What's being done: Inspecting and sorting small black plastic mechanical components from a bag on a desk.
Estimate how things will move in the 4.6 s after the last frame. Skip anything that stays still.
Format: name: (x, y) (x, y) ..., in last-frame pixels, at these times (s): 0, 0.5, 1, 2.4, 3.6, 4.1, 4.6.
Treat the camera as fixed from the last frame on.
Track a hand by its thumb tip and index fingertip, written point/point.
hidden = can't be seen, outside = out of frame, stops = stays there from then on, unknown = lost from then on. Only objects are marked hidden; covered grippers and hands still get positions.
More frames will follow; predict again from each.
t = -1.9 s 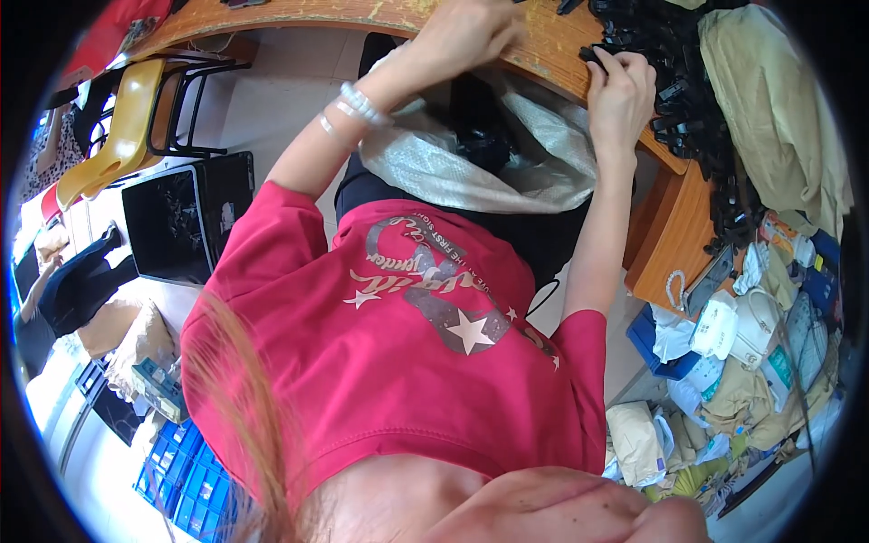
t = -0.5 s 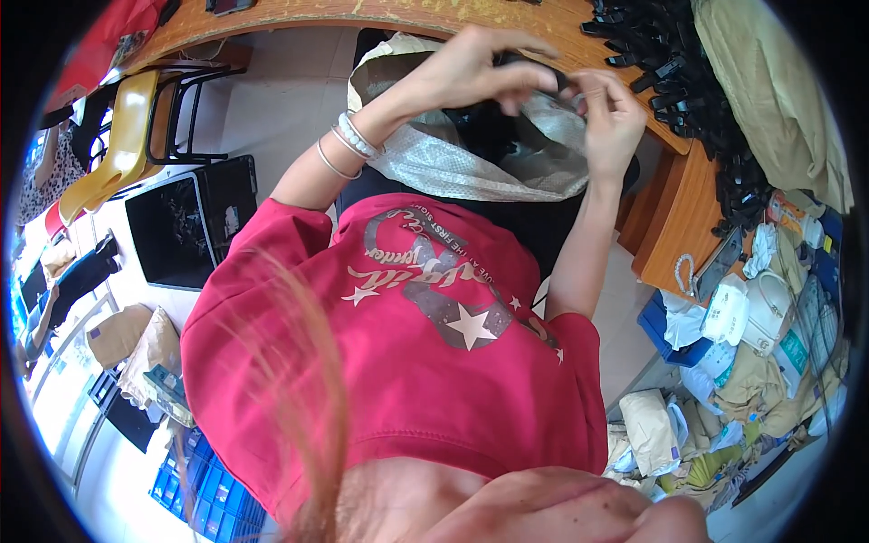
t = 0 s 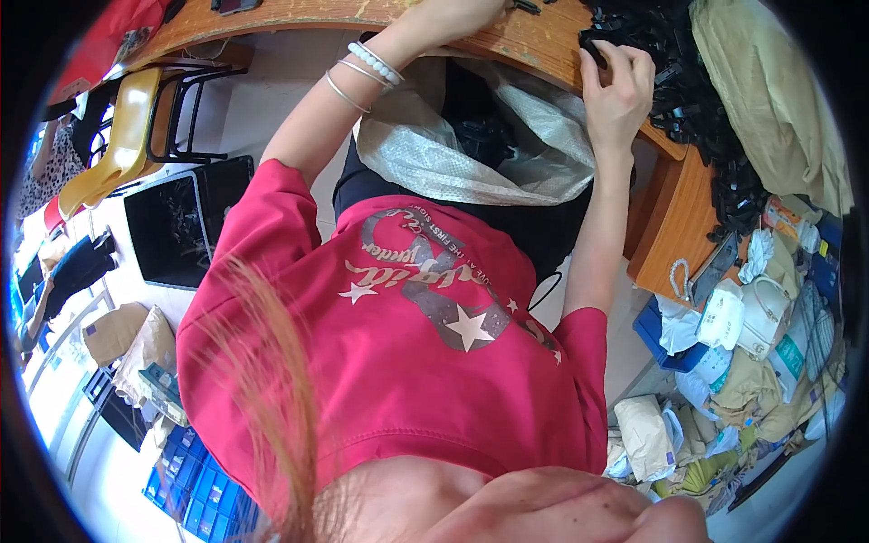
bunch of black plastic clips: (524, 7) (514, 38) (552, 59) hidden hidden hidden hidden
black plastic clip: (592, 48) (583, 60) (574, 68) hidden hidden hidden hidden
bunch of black plastic clips: hidden hidden hidden hidden (477, 10) (532, 18) (551, 38)
black plastic clip: hidden hidden hidden hidden (605, 49) (594, 42) (576, 54)
left hand: outside (546, 18)/(550, 30) (564, 79)/(570, 47) (575, 28)/(573, 29) outside (536, 13)/(527, 19) (571, 53)/(582, 31)
right hand: (586, 54)/(595, 43) (598, 70)/(595, 50) (577, 75)/(595, 54) (603, 58)/(604, 40) (609, 58)/(620, 49) (598, 60)/(600, 45) (589, 65)/(585, 57)

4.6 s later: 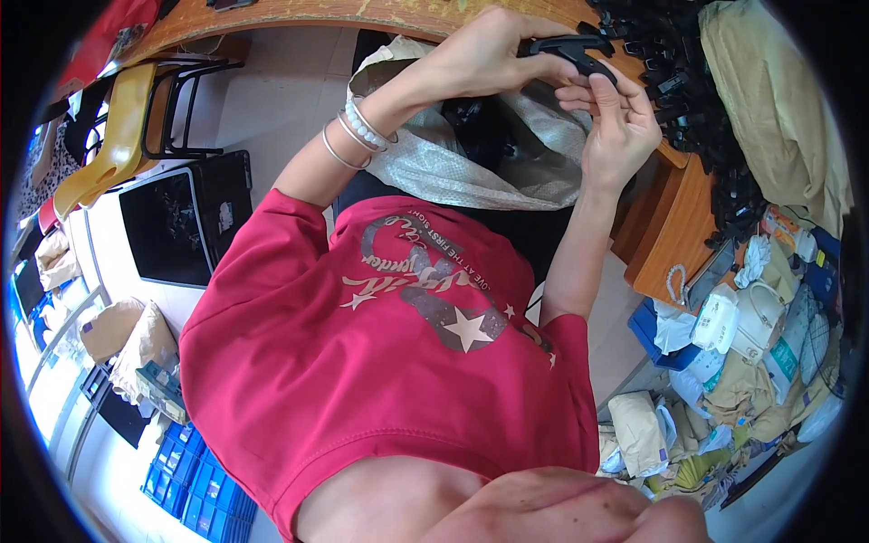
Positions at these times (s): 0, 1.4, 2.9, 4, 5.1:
black plastic clip: hidden (584, 37) (608, 36) (566, 56) (562, 82)
bunch of black plastic clips: hidden hidden hidden (500, 58) (550, 49)
left hand: (583, 64)/(595, 41) outside (621, 8)/(606, 1) (543, 4)/(565, 44) (555, 46)/(544, 58)
right hand: (599, 75)/(595, 65) (584, 44)/(598, 35) (596, 34)/(614, 25) (584, 68)/(581, 41) (585, 88)/(582, 73)

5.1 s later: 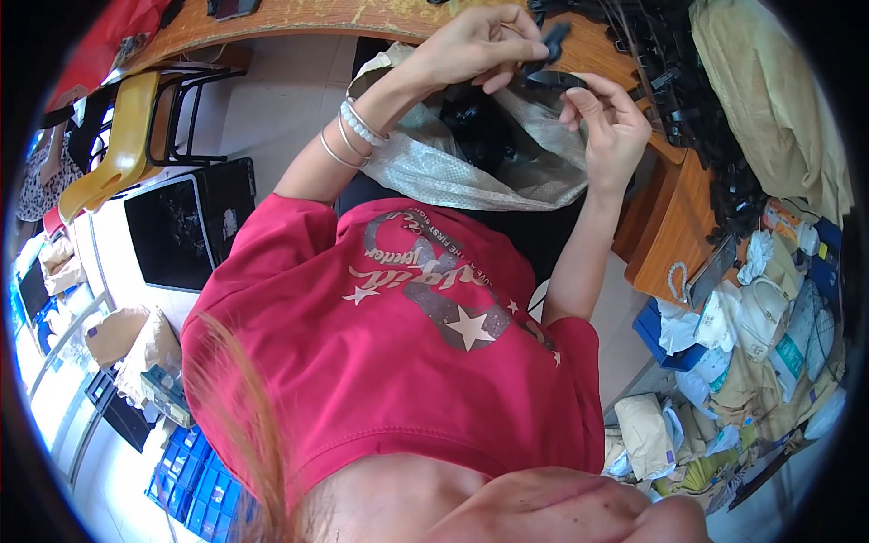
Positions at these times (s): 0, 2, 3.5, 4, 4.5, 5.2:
bunch of black plastic clips: (540, 49) (580, 58) hidden hidden hidden hidden
bunch of black plastic clips: hidden hidden (504, 35) (508, 37) (565, 58) hidden
left hand: (544, 45)/(535, 58) (579, 53)/(570, 49) outside (517, 21)/(525, 38) (575, 81)/(575, 53) (522, 139)/(519, 114)
right hand: (577, 85)/(573, 71) (589, 75)/(597, 61) (638, 83)/(640, 68) (621, 46)/(638, 29) (586, 71)/(592, 69) (628, 64)/(627, 54)

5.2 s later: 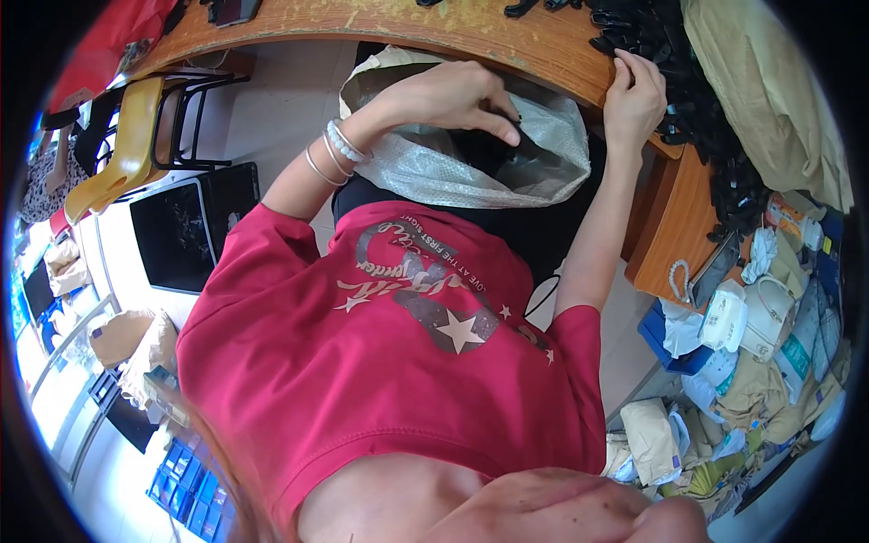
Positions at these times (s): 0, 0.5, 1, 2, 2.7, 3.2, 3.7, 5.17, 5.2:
black plastic clip: (604, 46) (603, 39) (537, 45) hidden hidden hidden hidden hidden hidden
bunch of black plastic clips: hidden hidden hidden (485, 15) (516, 54) (557, 61) (538, 79) hidden hidden
black plastic clip: hidden hidden hidden (613, 46) (541, 60) (570, 68) hidden hidden hidden
left hand: (513, 138)/(511, 113) (534, 23)/outside (537, 25)/(541, 26) outside/(503, 1) (542, 27)/(537, 43) (569, 86)/(581, 59) (544, 108)/(541, 68) (549, 50)/(555, 42) (548, 50)/(555, 41)
right hand: (619, 58)/(618, 49) (607, 45)/(613, 31) (553, 55)/(550, 38) (611, 52)/(620, 42) (563, 65)/(563, 49) (582, 82)/(588, 66) (569, 82)/(574, 67) (571, 47)/(587, 31) (573, 45)/(594, 27)

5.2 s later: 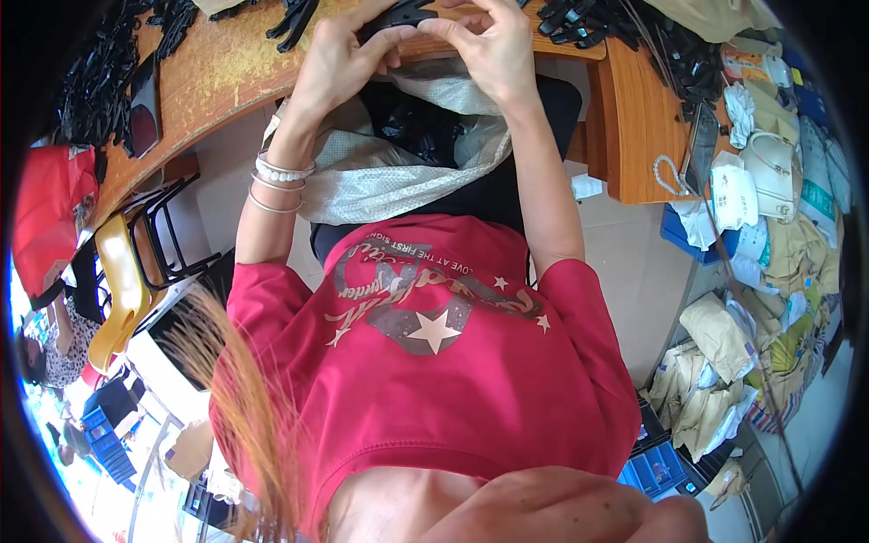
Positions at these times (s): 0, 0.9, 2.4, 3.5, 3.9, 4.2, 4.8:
black plastic clip: hidden outside (428, 32) hidden hidden hidden hidden
bunch of black plastic clips: hidden hidden hidden (367, 25) (420, 23) (424, 27) (357, 57)
left hand: (411, 25)/(415, 12) outside (408, 48)/(411, 11) (367, 8)/outside (420, 17)/(434, 30) (435, 49)/(436, 21) (358, 45)/(367, 43)
right hand: (431, 7)/outside outside (443, 41)/(443, 2) (443, 25)/(430, 11) (456, 16)/(453, 21) (452, 15)/(456, 7) (413, 10)/outside

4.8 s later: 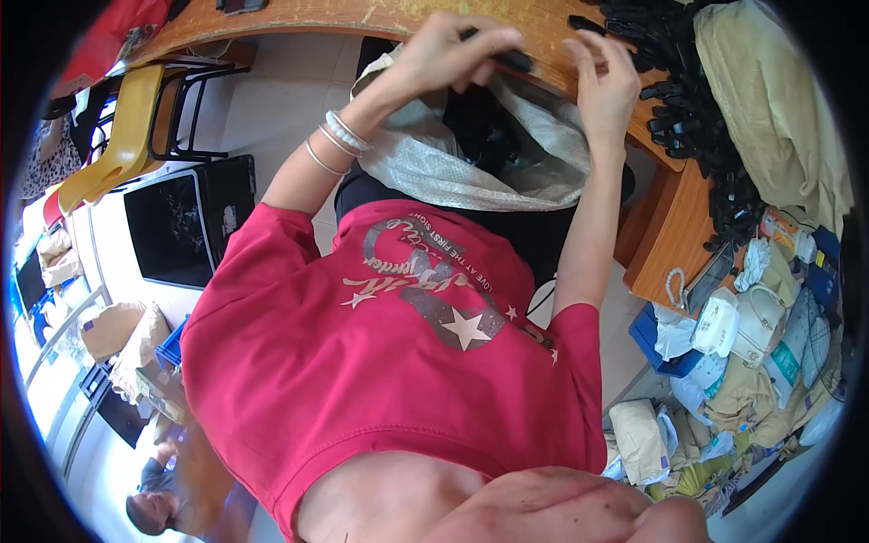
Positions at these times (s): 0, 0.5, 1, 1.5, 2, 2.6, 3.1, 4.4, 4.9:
black plastic clip: (587, 24) (565, 31) (561, 64) (553, 87) hidden hidden hidden hidden hidden
bunch of black plastic clips: hidden hidden hidden hidden hidden (585, 33) (563, 32) hidden hidden
left hand: (515, 46)/(514, 47) outside (549, 74)/(544, 60) (548, 103)/(550, 77) (609, 23)/(630, 12) (558, 35)/(588, 18) (549, 11)/(540, 5) (548, 31)/(540, 36) (567, 18)/(535, 12)
right hand: (566, 47)/(576, 41) (576, 47)/(580, 35) (566, 80)/(573, 63) (569, 101)/(578, 79) (619, 56)/(623, 44) (613, 65)/(622, 56) (634, 76)/(640, 67) (611, 65)/(618, 54) (619, 71)/(626, 56)

